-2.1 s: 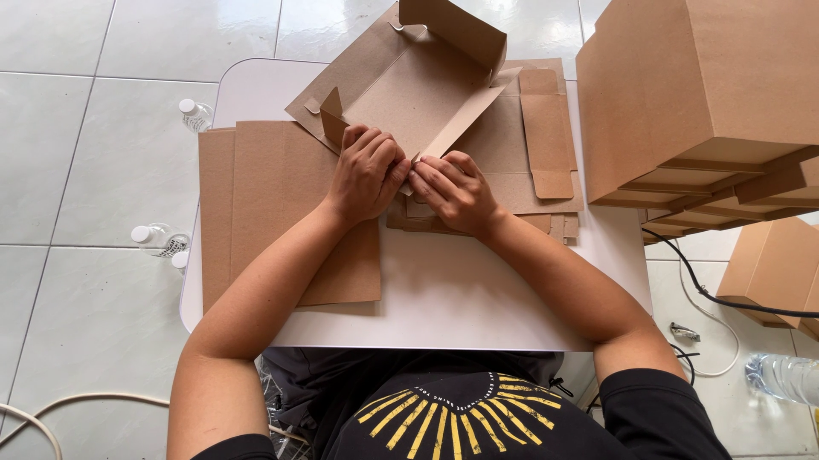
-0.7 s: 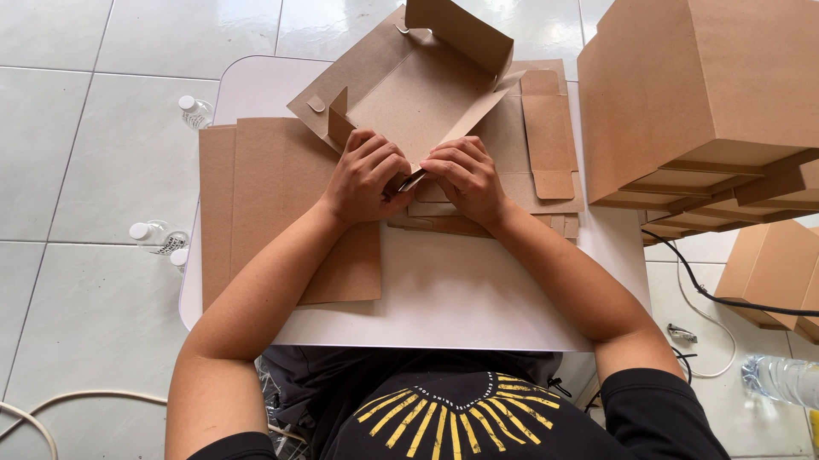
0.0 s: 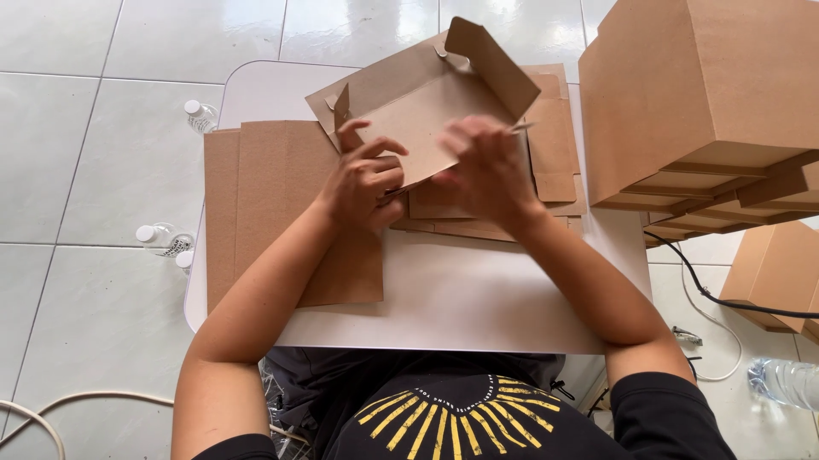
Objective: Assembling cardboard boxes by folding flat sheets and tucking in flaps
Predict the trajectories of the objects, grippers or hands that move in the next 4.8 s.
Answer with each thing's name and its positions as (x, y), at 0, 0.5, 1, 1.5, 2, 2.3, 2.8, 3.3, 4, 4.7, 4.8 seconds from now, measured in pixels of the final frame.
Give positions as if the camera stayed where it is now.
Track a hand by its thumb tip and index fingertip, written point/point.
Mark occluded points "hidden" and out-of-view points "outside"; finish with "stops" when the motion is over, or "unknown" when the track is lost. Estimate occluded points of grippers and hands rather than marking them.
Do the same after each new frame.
brown cardboard tray: (420, 109) (425, 102) (416, 114) (421, 118) (422, 120) (421, 119) (416, 118) (418, 120) (412, 124) (448, 112) (447, 109)
left hand: (400, 194)/(392, 190) (484, 143)/(466, 125) (518, 125)/(521, 115) (508, 141)/(524, 125) (505, 144)/(524, 132) (500, 147)/(524, 133) (501, 138)/(518, 125) (508, 147)/(520, 147) (504, 171)/(502, 162) (359, 126)/(385, 129) (330, 113)/(374, 94)
right hand: (433, 173)/(439, 135) (527, 151)/(534, 120) (516, 149)/(511, 141) (524, 145)/(518, 142) (521, 148)/(518, 143) (521, 146)/(519, 144) (530, 144)/(517, 140) (524, 149)/(529, 149) (513, 151)/(523, 153) (534, 236)/(547, 158) (524, 212)/(532, 159)

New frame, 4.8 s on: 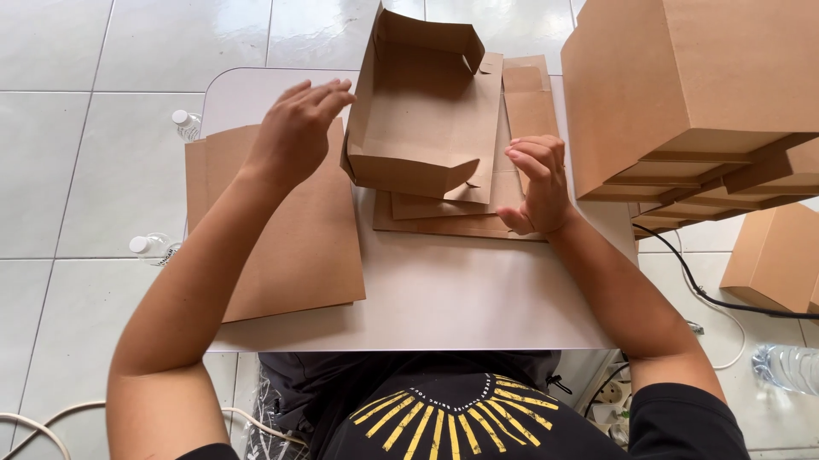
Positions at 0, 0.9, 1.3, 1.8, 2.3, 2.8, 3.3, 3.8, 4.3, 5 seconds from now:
brown cardboard tray: (422, 110) (425, 103) (428, 98) (430, 99) stops
left hand: (305, 120)/(348, 99) (445, 183)/(434, 167) (447, 188)/(441, 172) (453, 184)/(450, 165) (446, 164)/(449, 168) (448, 163)/(452, 163) (450, 166)/(460, 159) stops
right hand: (502, 212)/(508, 157) (469, 177)/(458, 177) (466, 179)/(455, 174) (472, 176)/(458, 170) (474, 173)/(458, 168) (479, 173)/(459, 165) (477, 172)/(460, 163) (476, 178)/(459, 168) (477, 180)/(460, 169) (476, 180)/(478, 184)

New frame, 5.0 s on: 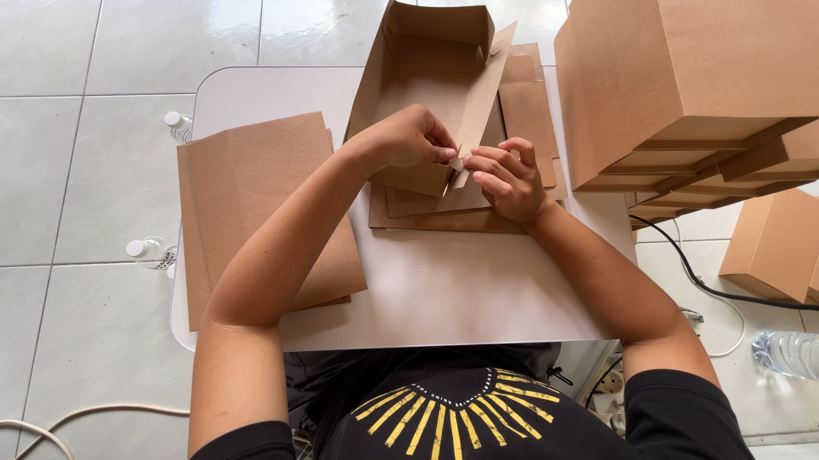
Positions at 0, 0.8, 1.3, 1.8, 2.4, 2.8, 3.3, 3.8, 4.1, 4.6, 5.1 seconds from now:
brown cardboard tray: (429, 92) (431, 98) (424, 92) (432, 122) (428, 118) (421, 118) (417, 119) (412, 123) (412, 126) (414, 130) (426, 119)
left hand: (450, 156)/(456, 155) (450, 163)/(460, 152) (416, 171)/(441, 153) (391, 196)/(409, 135) (499, 159)/(505, 150) (498, 140)/(503, 133) (495, 142)/(502, 133) (490, 154)/(506, 148) (493, 157)/(506, 155) (494, 168)/(487, 165) (477, 174)/(474, 169)
right hand: (472, 173)/(473, 177) (459, 173)/(459, 154) (465, 177)/(476, 145) (517, 175)/(528, 148) (510, 163)/(518, 164) (512, 153)/(513, 156) (511, 155)/(506, 153) (514, 149)/(511, 150) (506, 146)/(513, 134) (495, 166)/(511, 150) (484, 177)/(511, 168)

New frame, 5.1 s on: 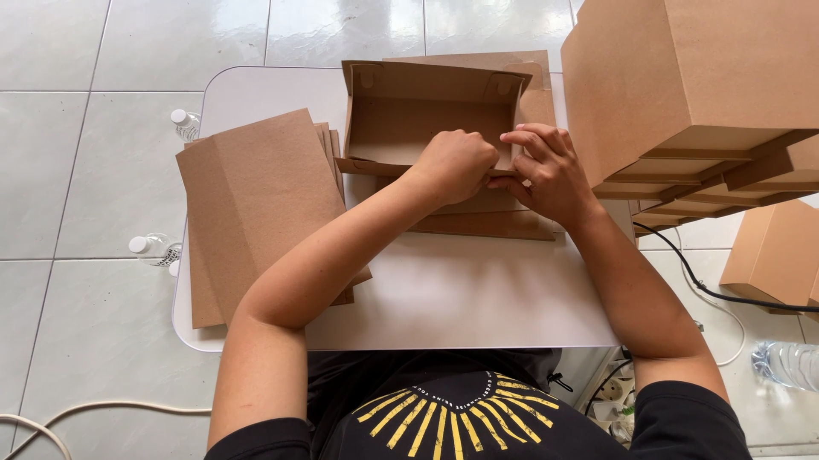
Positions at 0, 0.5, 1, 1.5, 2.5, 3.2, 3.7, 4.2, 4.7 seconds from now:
brown cardboard tray: (433, 123) (449, 130) (449, 133) (447, 136) (499, 105) stops
brown cardboard sleeve: (273, 215) (273, 215) (273, 215) (273, 215) (280, 218) (275, 220) (268, 223) (313, 128) (368, 134)
left hand: (482, 179)/(479, 173) (395, 84)/(391, 41) (360, 76)/(378, 83) (509, 124)/(510, 82) (297, 116)/(274, 125) (259, 107)/(251, 130) (239, 94)/(218, 129) outside/(178, 39) (257, 15)/(227, 73)
right hand: (489, 182)/(516, 173) (494, 204)/(533, 189) (497, 193)/(529, 189) (490, 199)/(526, 188) (493, 174)/(519, 141) (478, 200)/(499, 167) (478, 203)/(494, 172) (433, 234)/(454, 151) (460, 172)/(457, 176)

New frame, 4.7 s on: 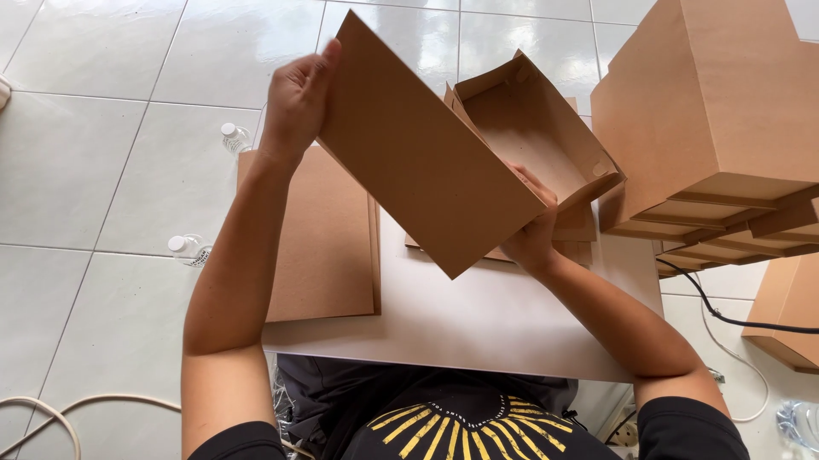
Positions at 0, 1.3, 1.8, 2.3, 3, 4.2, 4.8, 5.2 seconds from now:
brown cardboard sleeve: (422, 151) (371, 203) (374, 205) (379, 204) (383, 174) (344, 222) (342, 224) (363, 168)
left hand: (335, 44)/(300, 91) (424, 220)/(394, 164) (432, 228)/(416, 171) (377, 110)/(356, 103) (322, 59)/(299, 92) (334, 200)/(312, 158) (329, 138)/(293, 128) (262, 73)/(241, 121)
right hand: (495, 194)/(492, 198) (452, 231)/(426, 209) (453, 235)/(427, 211) (462, 229)/(429, 206) (450, 259)/(450, 207) (412, 258)/(392, 233) (418, 260)/(398, 234) (434, 243)/(490, 186)

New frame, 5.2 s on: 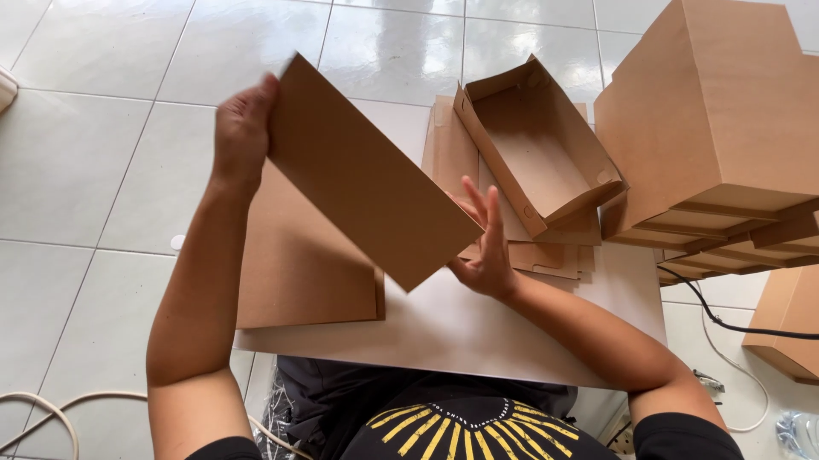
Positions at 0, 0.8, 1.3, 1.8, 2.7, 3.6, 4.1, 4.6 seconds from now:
brown cardboard tray: (537, 144) (537, 144) (537, 144) (537, 144) (537, 144) (481, 169) (485, 173) (488, 177)
brown cardboard sleeve: (369, 172) (353, 202) (350, 196) (381, 167) (357, 97) (320, 95) (325, 98) (327, 96)
left hand: (271, 77)/(249, 124) (409, 209)/(405, 172) (426, 261)/(436, 219) (314, 203)/(275, 170) (300, 113)/(348, 90) (282, 106)/(319, 85) (296, 114)/(321, 87) (296, 117)/(323, 89)
right hand: (438, 249)/(495, 193) (443, 231)/(420, 214) (439, 232)/(426, 210) (481, 204)/(471, 213) (478, 182)/(530, 124) (533, 232)/(516, 224) (540, 230)/(529, 219) (548, 231)/(532, 213)

